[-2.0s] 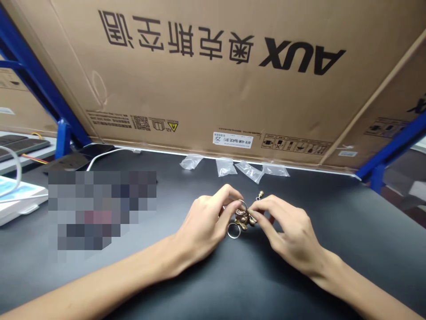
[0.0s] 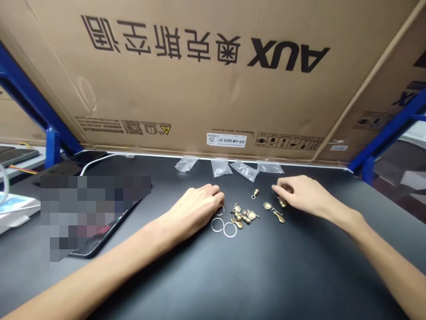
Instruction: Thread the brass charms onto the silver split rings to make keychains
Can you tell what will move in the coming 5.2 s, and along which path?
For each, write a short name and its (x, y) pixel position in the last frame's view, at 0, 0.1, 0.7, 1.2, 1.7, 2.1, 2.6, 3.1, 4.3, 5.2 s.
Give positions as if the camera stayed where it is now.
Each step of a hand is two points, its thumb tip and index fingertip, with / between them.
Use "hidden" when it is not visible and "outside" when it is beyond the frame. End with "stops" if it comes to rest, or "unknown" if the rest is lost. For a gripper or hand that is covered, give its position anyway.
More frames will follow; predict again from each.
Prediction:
silver split ring: (220, 211) (217, 210) (234, 210) (241, 215) (243, 219) (243, 219) (233, 205) (232, 201) (231, 196) (238, 204)
left hand: (215, 203)/(216, 209) (212, 203)/(211, 210) (231, 211)/(229, 217) (241, 221)/(245, 231) (242, 226)/(245, 241) (243, 226)/(246, 240) (231, 215)/(235, 218) (230, 210)/(230, 214) (230, 202)/(231, 203) (234, 214)/(237, 215)
right hand: (275, 186)/(283, 198) (275, 184)/(280, 190) (245, 216)/(241, 212) (250, 212)/(247, 214) (250, 214)/(246, 217) (251, 214)/(245, 217) (258, 197)/(246, 189) (255, 197)/(251, 199) (276, 198)/(278, 205) (254, 205)/(250, 208)

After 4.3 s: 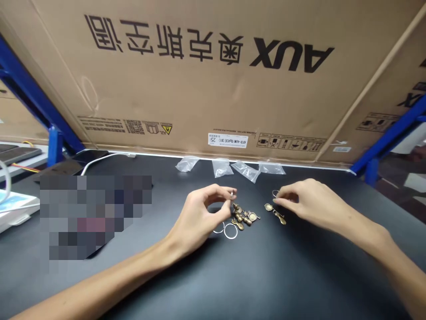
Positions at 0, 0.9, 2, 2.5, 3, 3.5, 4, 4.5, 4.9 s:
silver split ring: (232, 197) (239, 206) (235, 200) (241, 212) (242, 214) (241, 217) (236, 213) (237, 214) (240, 208)
left hand: (232, 203)/(233, 204) (236, 215)/(239, 216) (231, 208)/(234, 211) (237, 222)/(240, 224) (236, 223)/(244, 224) (239, 219)/(248, 200) (232, 209)/(240, 208) (233, 211)/(240, 210) (234, 208)/(234, 218)
right hand: (278, 200)/(281, 207) (256, 206)/(252, 209) (275, 209)/(278, 220) (254, 211)/(250, 215) (252, 211)/(248, 215) (254, 219)/(249, 218) (254, 221)/(248, 220) (255, 220)/(249, 218) (250, 218)/(245, 206)

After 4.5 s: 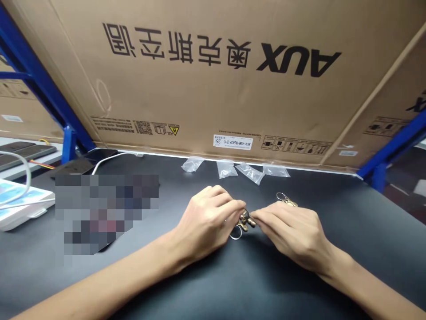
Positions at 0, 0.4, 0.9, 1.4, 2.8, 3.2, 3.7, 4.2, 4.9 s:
silver split ring: (244, 214) (247, 209) (276, 201) (285, 197) stops
silver split ring: (224, 225) (224, 225) (223, 226) (230, 205) (245, 218) (234, 195) (235, 198) (242, 212) (230, 189)
left hand: (240, 211)/(246, 210) (240, 209)/(241, 218) (224, 221)/(225, 220) (224, 208)/(222, 212) (243, 223)/(245, 224) (232, 203)/(234, 206) (233, 206)/(236, 208) (237, 222)/(239, 227) (233, 192)/(230, 196)
right hand: (261, 221)/(255, 219) (256, 218)/(252, 207) (273, 199)/(277, 210) (261, 206)/(258, 208) (255, 217)/(242, 207) (252, 223)/(241, 219) (248, 224)/(247, 227) (252, 214)/(248, 218) (250, 224)/(247, 222)

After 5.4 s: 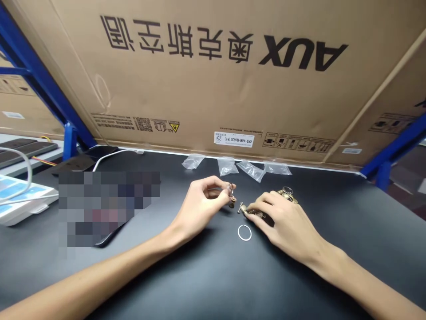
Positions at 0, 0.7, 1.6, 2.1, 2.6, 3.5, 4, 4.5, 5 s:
silver split ring: (230, 188) (232, 191) (243, 206) (242, 206) (232, 189) (233, 193) (232, 193) stops
flat oval brass charm: (243, 208) (243, 208) (243, 208) (243, 208) (243, 208) (243, 208) (242, 207) (239, 214) (237, 220)
left hand: (234, 190)/(231, 196) (236, 196)/(232, 201) (238, 217)/(240, 220) (239, 216)/(240, 220) (234, 193)/(231, 199) (235, 196)/(233, 202) (237, 197)/(234, 202) (234, 196)/(234, 200) (232, 194)/(231, 198)
right hand: (253, 213)/(250, 214) (251, 215)/(247, 214) (254, 206)/(250, 208) (252, 210)/(246, 211) (264, 202)/(259, 204) (266, 202)/(260, 201) (251, 203)/(246, 203) (247, 206)/(241, 205) (239, 214)/(240, 214)

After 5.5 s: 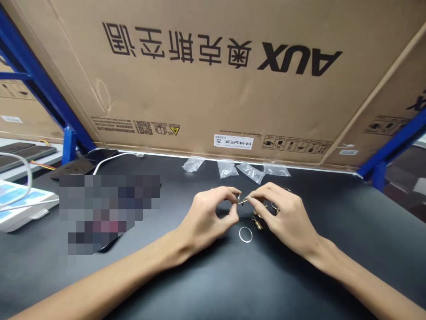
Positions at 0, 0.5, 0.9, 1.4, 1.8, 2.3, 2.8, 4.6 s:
silver split ring: (238, 199) (241, 204) (233, 192) (233, 195) (241, 203) (243, 207) (240, 211) (249, 196)
silver split ring: (246, 235) (246, 235) (246, 235) (246, 235) (246, 235) (246, 235) (246, 235) (236, 229)
flat oval brass charm: (244, 202) (246, 205) (243, 219) (242, 216) (249, 209) (245, 213) (243, 221) hidden
left hand: (234, 207)/(238, 208) (237, 212)/(242, 214) (230, 200)/(232, 204) (230, 202)/(233, 205) (235, 214)/(240, 214) (240, 214)/(244, 216) (239, 205)/(243, 210) (231, 224)/(230, 231)
right hand: (253, 199)/(250, 202) (253, 206)/(247, 207) (252, 210)/(248, 213) (251, 211)/(250, 215) (257, 207)/(253, 209) (253, 214)/(248, 213) (254, 216)/(250, 216) (256, 223)/(257, 220)

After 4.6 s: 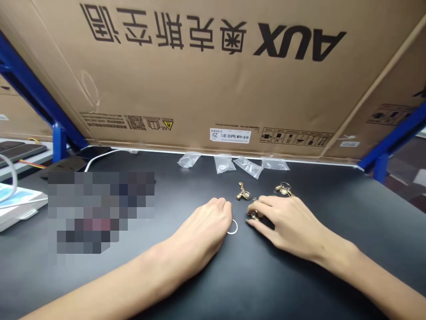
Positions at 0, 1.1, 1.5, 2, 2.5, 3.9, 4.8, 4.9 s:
silver split ring: (232, 227) (246, 205) (245, 206) (243, 207) (243, 209) (235, 198) (239, 204) (242, 208)
left hand: (226, 221)/(226, 229) (248, 206)/(248, 214) (247, 206)/(250, 211) (241, 208)/(240, 215) (238, 219)/(238, 225) (235, 205)/(236, 208) (237, 214)/(240, 219) (239, 216)/(243, 222)
right hand: (252, 220)/(253, 217) (251, 209)/(244, 209) (250, 203)/(241, 203) (250, 204)/(245, 205) (247, 207)/(241, 211) (257, 209)/(256, 211) (255, 212)/(250, 210) (254, 212)/(250, 211)

